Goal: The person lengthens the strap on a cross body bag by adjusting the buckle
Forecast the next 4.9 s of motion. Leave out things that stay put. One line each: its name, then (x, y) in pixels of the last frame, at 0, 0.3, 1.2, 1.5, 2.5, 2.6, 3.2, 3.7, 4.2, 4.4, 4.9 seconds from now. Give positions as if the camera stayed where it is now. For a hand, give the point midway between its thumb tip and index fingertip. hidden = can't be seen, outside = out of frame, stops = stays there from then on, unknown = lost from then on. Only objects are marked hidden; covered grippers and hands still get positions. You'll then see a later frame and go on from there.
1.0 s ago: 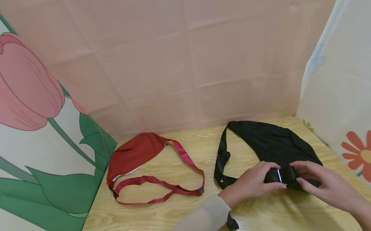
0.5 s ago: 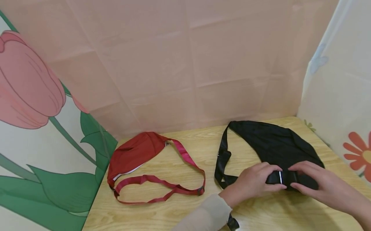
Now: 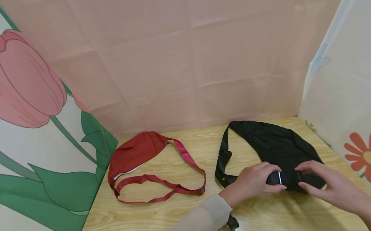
left hand: (290, 181) (291, 181) (291, 182) (290, 182) (291, 184) (291, 184) (291, 185) (291, 186) (289, 186) (287, 186) (284, 189)
right hand: (304, 180) (299, 180) (299, 183) (303, 181) (302, 180) (300, 181) (305, 183) (297, 185) (304, 182) (304, 179) (305, 164)

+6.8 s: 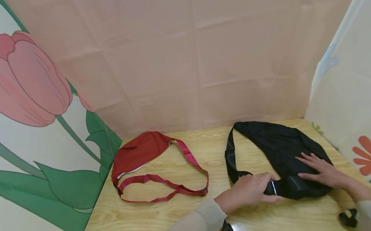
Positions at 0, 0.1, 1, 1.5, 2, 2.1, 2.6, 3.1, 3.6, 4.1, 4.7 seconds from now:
left hand: (286, 191) (286, 191) (283, 187) (281, 187) (281, 187) (281, 186) (281, 183) (282, 180) (283, 177) (280, 177) (277, 175)
right hand: (305, 165) (306, 165) (309, 163) (310, 162) (310, 160) (310, 160) (309, 160) (303, 175) (293, 191) (295, 178) (289, 181)

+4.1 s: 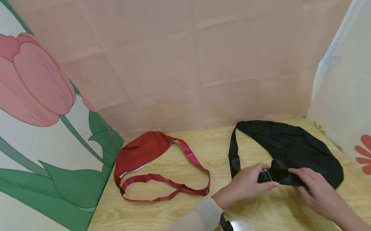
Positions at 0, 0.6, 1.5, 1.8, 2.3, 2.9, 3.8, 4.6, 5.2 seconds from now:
left hand: (282, 175) (279, 174) (277, 173) (277, 173) (276, 173) (275, 173) (275, 174) (274, 173) (272, 173)
right hand: (297, 176) (292, 180) (295, 179) (296, 179) (297, 177) (300, 176) (304, 175) (305, 173) (306, 172)

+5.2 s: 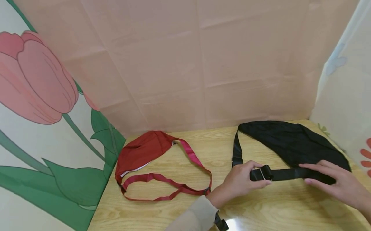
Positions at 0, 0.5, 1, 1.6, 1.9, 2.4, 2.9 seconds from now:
left hand: (274, 174) (273, 174) (272, 174) (271, 175) (271, 177) (269, 183) unknown
right hand: (309, 175) (311, 175) (312, 175) (317, 174) (317, 174) (314, 177) unknown

